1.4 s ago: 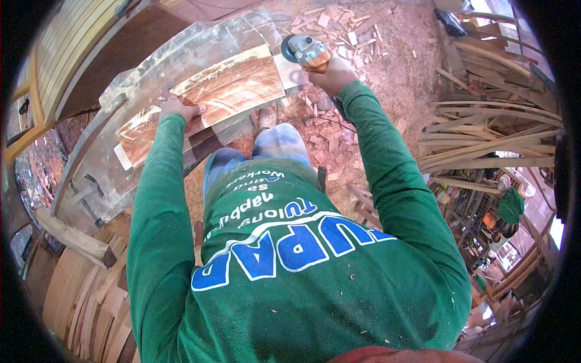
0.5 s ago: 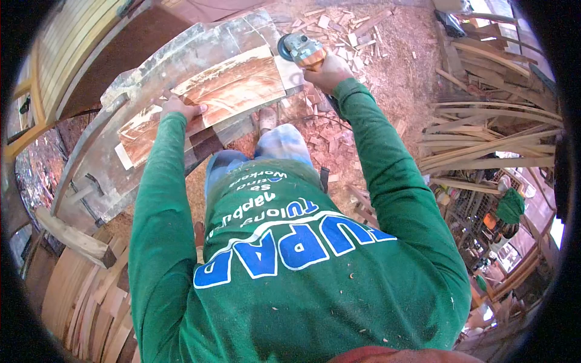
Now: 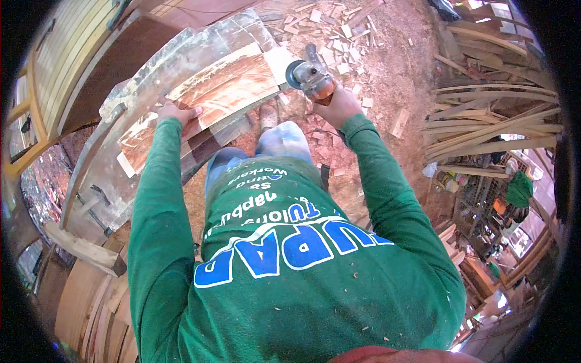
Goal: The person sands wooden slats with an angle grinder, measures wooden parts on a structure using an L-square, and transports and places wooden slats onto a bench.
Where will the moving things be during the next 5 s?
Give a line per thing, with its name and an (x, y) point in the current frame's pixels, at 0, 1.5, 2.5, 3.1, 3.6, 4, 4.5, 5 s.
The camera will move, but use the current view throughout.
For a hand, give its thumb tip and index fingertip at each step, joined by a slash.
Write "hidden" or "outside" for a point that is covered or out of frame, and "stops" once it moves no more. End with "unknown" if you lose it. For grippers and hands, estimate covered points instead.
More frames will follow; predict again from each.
orange angle grinder: (319, 87) (371, 110) (379, 112) (372, 107) (323, 87) (310, 74) (299, 48) (307, 72)
curved wooden slat with tenons: (205, 98) (200, 107) (195, 100) (190, 108) (197, 106) stops
left hand: (201, 111)/(160, 99) (311, 157)/(309, 132) (198, 131)/(177, 116) (156, 140)/(160, 134) (173, 136)/(147, 142) (194, 119)/(153, 128) (193, 117)/(169, 128) (194, 118)/(162, 127)
right hand: (315, 104)/(326, 96) (355, 113)/(357, 106) (365, 116)/(368, 111) (356, 115)/(359, 106) (313, 104)/(322, 90) (305, 92)/(314, 77) (294, 66)/(303, 56) (304, 91)/(311, 75)

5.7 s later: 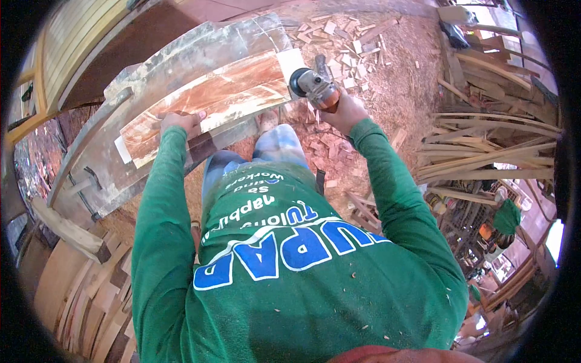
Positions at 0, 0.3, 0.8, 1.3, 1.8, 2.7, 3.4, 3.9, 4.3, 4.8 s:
orange angle grinder: (324, 95) (314, 63) (324, 95) (333, 55) (369, 115) (376, 125) (334, 101) (323, 76) (326, 89) (321, 66)
left hand: (204, 115)/(163, 116) (204, 114)/(168, 117) (202, 116)/(170, 88) (199, 113)/(185, 84) (190, 127)/(179, 86) (176, 132)/(182, 111) (213, 128)/(171, 99) stops
right hand: (321, 111)/(333, 92) (313, 80)/(322, 67) (320, 110)/(333, 93) (323, 70)/(331, 65) (357, 126)/(363, 118) (362, 135)/(368, 128) (323, 117)/(339, 105) (320, 95)/(327, 87) (323, 109)/(335, 93) (316, 86)/(321, 76)

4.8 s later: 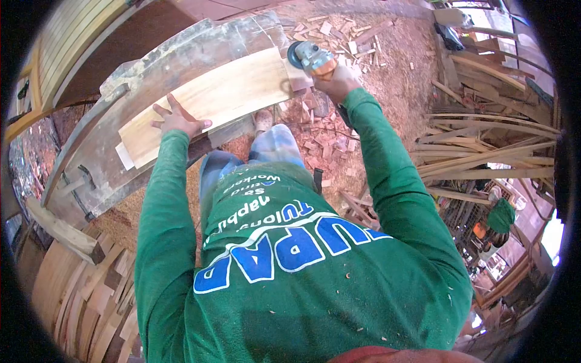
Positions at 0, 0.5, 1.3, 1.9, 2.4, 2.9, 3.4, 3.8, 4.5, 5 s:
orange angle grinder: (320, 64) (331, 98) (321, 72) (326, 95) (320, 72) (326, 97) (322, 83) (368, 118) (165, 170) (100, 176)
right hand: (314, 84)/(318, 74) (327, 116)/(336, 98) (315, 90)/(321, 82) (320, 111)/(333, 94) (315, 89)/(322, 82) (322, 112)/(332, 96) (319, 102)/(328, 91) (348, 128)/(356, 118) (158, 164)/(161, 152) (197, 191)/(209, 179)

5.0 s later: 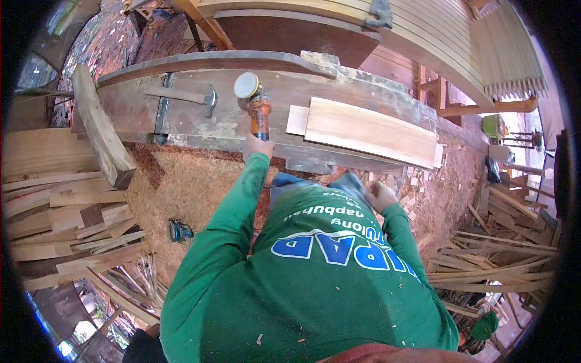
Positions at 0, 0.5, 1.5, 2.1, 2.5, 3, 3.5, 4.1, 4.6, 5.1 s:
orange angle grinder: (258, 111) (258, 107) (257, 98) (257, 98) (257, 98) (257, 98) (257, 98) (257, 98) hidden hidden
curved wooden slat with tenons: (370, 130) (370, 130) (379, 147) (410, 180) (393, 199) (378, 195) (431, 200) (527, 168) (552, 122) hidden
left hand: (272, 144)/(257, 139) (270, 132)/(249, 125) (289, 105)/(286, 101) (315, 99)/(306, 94) (293, 107)/(289, 104) (325, 126)/(312, 115) (413, 125)/(403, 115) (538, 105)/(537, 99) unknown
right hand: (364, 192)/(373, 189) (376, 200)/(382, 202) (439, 163)/(442, 158) (472, 204)/(476, 203) (455, 242)/(453, 242) (425, 236)/(424, 237) (453, 240)/(447, 244) (516, 235)/(514, 228) (556, 188)/(555, 181) unknown

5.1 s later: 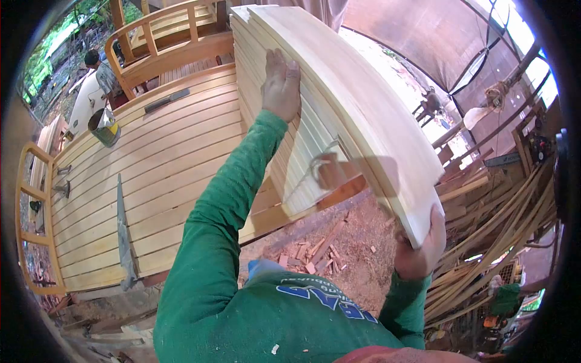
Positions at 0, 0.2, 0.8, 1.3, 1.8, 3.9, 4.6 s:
curved wooden slat with tenons: (359, 104) (335, 78) (333, 74) (336, 77) (343, 78) hidden hidden
left hand: (293, 64)/(277, 52) (279, 49)/(266, 40) (280, 54)/(268, 44) (283, 57)/(270, 48) (377, 251)/(379, 234) (445, 328)/(443, 326) (452, 349)/(451, 347)
right hand: (438, 211)/(428, 197) (418, 163)/(398, 163) (400, 133)/(378, 140) (398, 123)/(378, 136) (389, 232)/(384, 236) outside outside

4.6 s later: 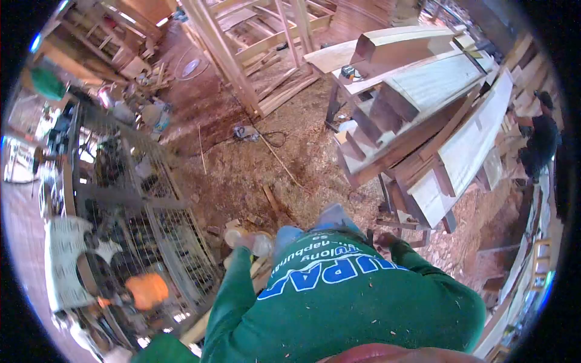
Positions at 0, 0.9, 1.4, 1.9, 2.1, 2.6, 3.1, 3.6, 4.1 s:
left hand: (255, 242)/(252, 241) (230, 119)/(228, 121) (264, 61)/(263, 64) (300, 27)/(298, 29) (320, 26)/(320, 28) (351, 13)/(352, 16) outside outside outside
right hand: (374, 242)/(375, 245) (299, 165)/(303, 172) (292, 123)/(294, 128) (318, 89)/(315, 91) (330, 77)/(326, 79) (362, 39)/(360, 42) (372, 6)/(373, 8) outside outside

